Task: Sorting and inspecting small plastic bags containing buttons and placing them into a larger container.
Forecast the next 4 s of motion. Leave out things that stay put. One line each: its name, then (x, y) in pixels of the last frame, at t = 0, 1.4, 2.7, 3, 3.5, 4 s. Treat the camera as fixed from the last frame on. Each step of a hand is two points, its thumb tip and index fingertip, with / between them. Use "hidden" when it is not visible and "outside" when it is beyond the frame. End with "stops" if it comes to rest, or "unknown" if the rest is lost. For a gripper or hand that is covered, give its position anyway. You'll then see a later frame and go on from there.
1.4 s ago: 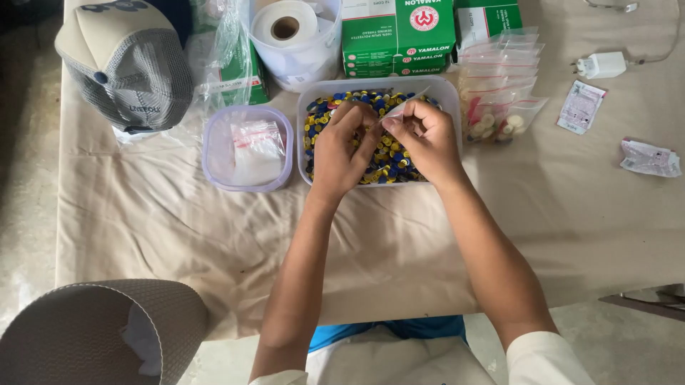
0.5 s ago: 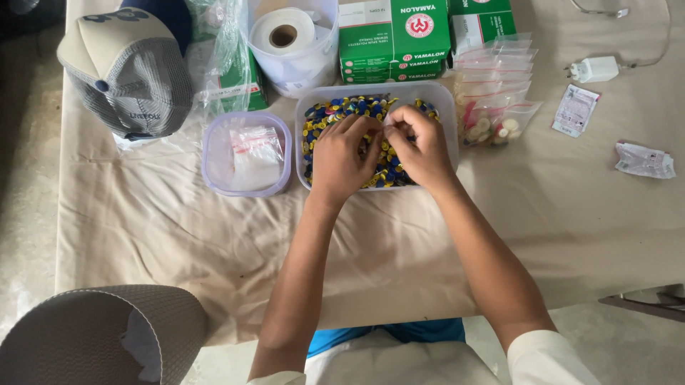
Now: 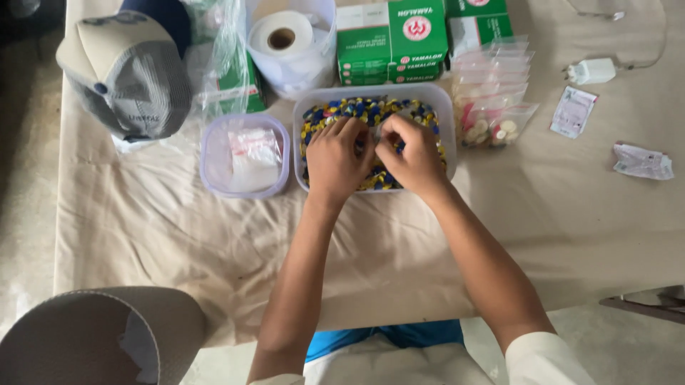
small clear zip bag with red seal line: (378, 130) (377, 119) stops

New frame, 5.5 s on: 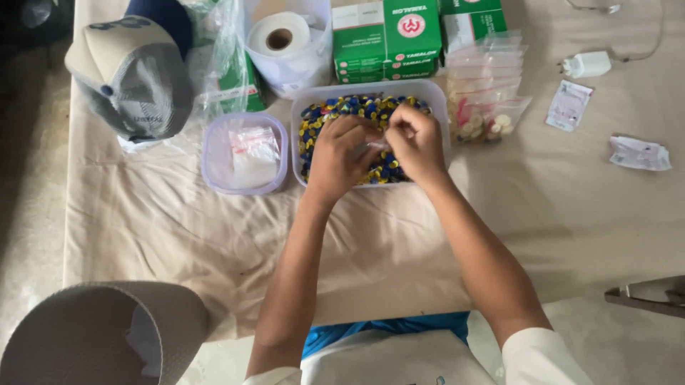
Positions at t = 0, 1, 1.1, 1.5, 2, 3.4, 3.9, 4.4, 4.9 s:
small clear zip bag with red seal line: (372, 142) (357, 129) (361, 123) (371, 126) (318, 107) (316, 106) (312, 105) (304, 113) (304, 109)
left hand: (386, 148)/(381, 140) (376, 137)/(360, 116) (377, 140)/(358, 103) (386, 140)/(359, 114) (325, 107)/(327, 102) (320, 107)/(316, 95) (319, 108)/(313, 97) (321, 108)/(304, 88) (311, 109)/(301, 87)
right hand: (394, 132)/(392, 135) (365, 134)/(371, 133) (376, 127)/(382, 126) (395, 111)/(396, 128) (410, 106)/(417, 88) (359, 114)/(360, 106) (353, 112)/(341, 107) (361, 110)/(341, 107) (384, 126)/(381, 119)

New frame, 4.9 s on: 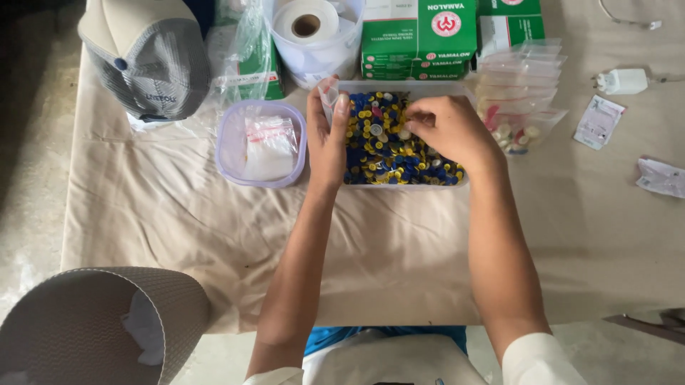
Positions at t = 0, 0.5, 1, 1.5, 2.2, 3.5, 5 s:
small clear zip bag with red seal line: (330, 99) (342, 100) (369, 113) (382, 123) (381, 124) (377, 88) (359, 89)
few cream buttons: (406, 133) (414, 123) (426, 102) (414, 111) hidden hidden hidden
left hand: (339, 101)/(327, 75) (349, 102)/(345, 81) (393, 125)/(372, 86) (409, 143)/(390, 93) (407, 142)/(385, 105) (376, 115)/(375, 119) (368, 109)/(365, 109)
right hand: (408, 123)/(406, 116) (416, 123)/(407, 110) (432, 104)/(422, 97) (417, 105)/(402, 97) (403, 101)/(404, 100) (414, 117)/(405, 103) (438, 112)/(427, 104)

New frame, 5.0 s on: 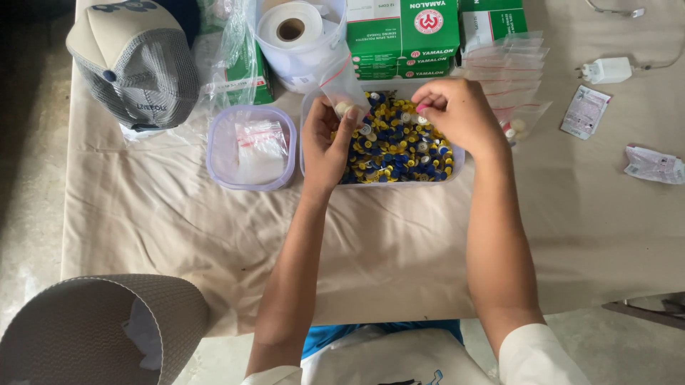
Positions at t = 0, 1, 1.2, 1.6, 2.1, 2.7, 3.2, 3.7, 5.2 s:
small clear zip bag with red seal line: (344, 90) (344, 103) (353, 105) (358, 109) (374, 119) (375, 126) (370, 121) (367, 118) (366, 117)
bunch of pink and white buttons: (422, 112) (409, 107) (416, 105) (411, 100) (404, 113) (398, 100) hidden hidden hidden
left hand: (353, 110)/(350, 109) (350, 113)/(345, 107) (347, 120)/(356, 89) (359, 118)/(364, 98) (391, 140)/(374, 97) (397, 145)/(375, 113) (397, 138)/(369, 109) (390, 132)/(363, 105) (388, 130)/(360, 103)
right hand: (425, 109)/(413, 101) (412, 104)/(402, 102) (419, 98)/(411, 96) (412, 94)/(406, 92) (411, 105)/(392, 87) (400, 93)/(398, 90) (435, 101)/(420, 96) (425, 126)/(415, 117) (426, 122)/(419, 122)

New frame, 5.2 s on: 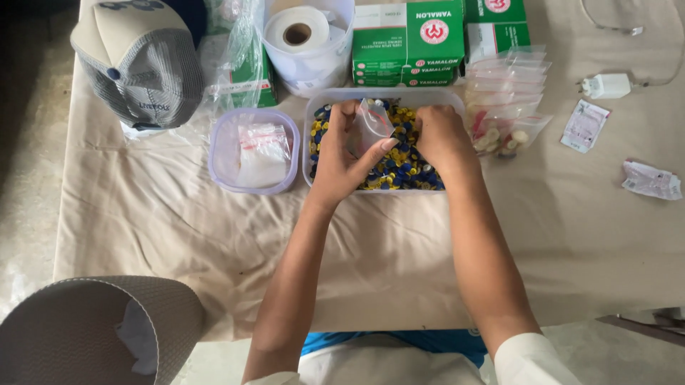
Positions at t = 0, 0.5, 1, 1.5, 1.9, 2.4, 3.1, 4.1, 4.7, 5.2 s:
small clear zip bag with red seal line: (370, 124) (375, 131) (375, 138) (372, 139) (348, 135) (411, 52) (343, 113) (308, 94) (313, 93) (320, 94)
bunch of white and grey buttons: hidden (419, 107) (407, 121) hidden hidden hidden hidden hidden hidden hidden
left hand: (392, 138)/(365, 110) (399, 142)/(372, 122) (402, 149)/(377, 130) (401, 150)/(379, 130) (368, 122)/(353, 133) (323, 108)/(341, 103) (377, 125)/(365, 127) (322, 108)/(320, 121) (328, 109)/(325, 122) (331, 109)/(328, 122)
right hand: (427, 130)/(420, 130) (422, 107)/(415, 99) (410, 118)/(401, 117) (388, 127)/(376, 115) (365, 167)/(360, 147) (418, 89)/(414, 84) (371, 144)/(366, 131) (373, 152)/(366, 125) (378, 109)/(385, 111) (398, 113)/(382, 107)

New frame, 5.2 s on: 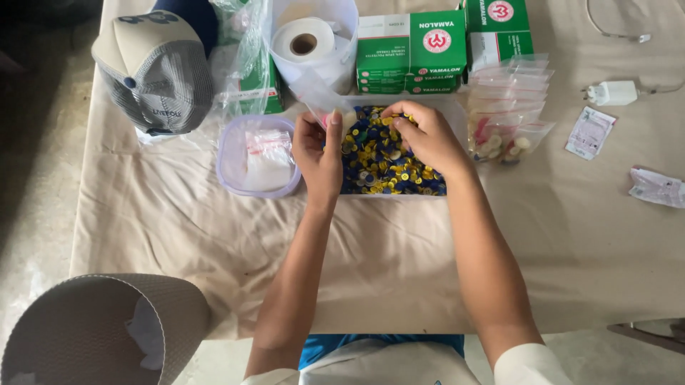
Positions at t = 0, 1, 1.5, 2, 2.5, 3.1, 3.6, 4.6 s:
small clear zip bag with red seal line: (323, 102) (325, 101) (324, 101) (331, 102) (349, 102) (355, 99) (380, 115) (395, 129)
bunch of pink and cream buttons: hidden hidden (400, 124) (406, 125) (410, 107) (408, 110) (421, 90) hidden
left hand: (334, 116)/(331, 128) (336, 115)/(333, 128) (336, 116)/(333, 128) (338, 116)/(336, 123) (353, 120)/(348, 126) (357, 121)/(351, 127) (376, 130)/(377, 125) (384, 138)/(387, 128)
right hand: (400, 119)/(385, 113) (399, 144)/(394, 135) (409, 113)/(406, 105) (408, 124)/(402, 120) (410, 111)/(407, 107) (407, 112)/(406, 107) (425, 91)/(415, 81) (430, 97)/(423, 86)

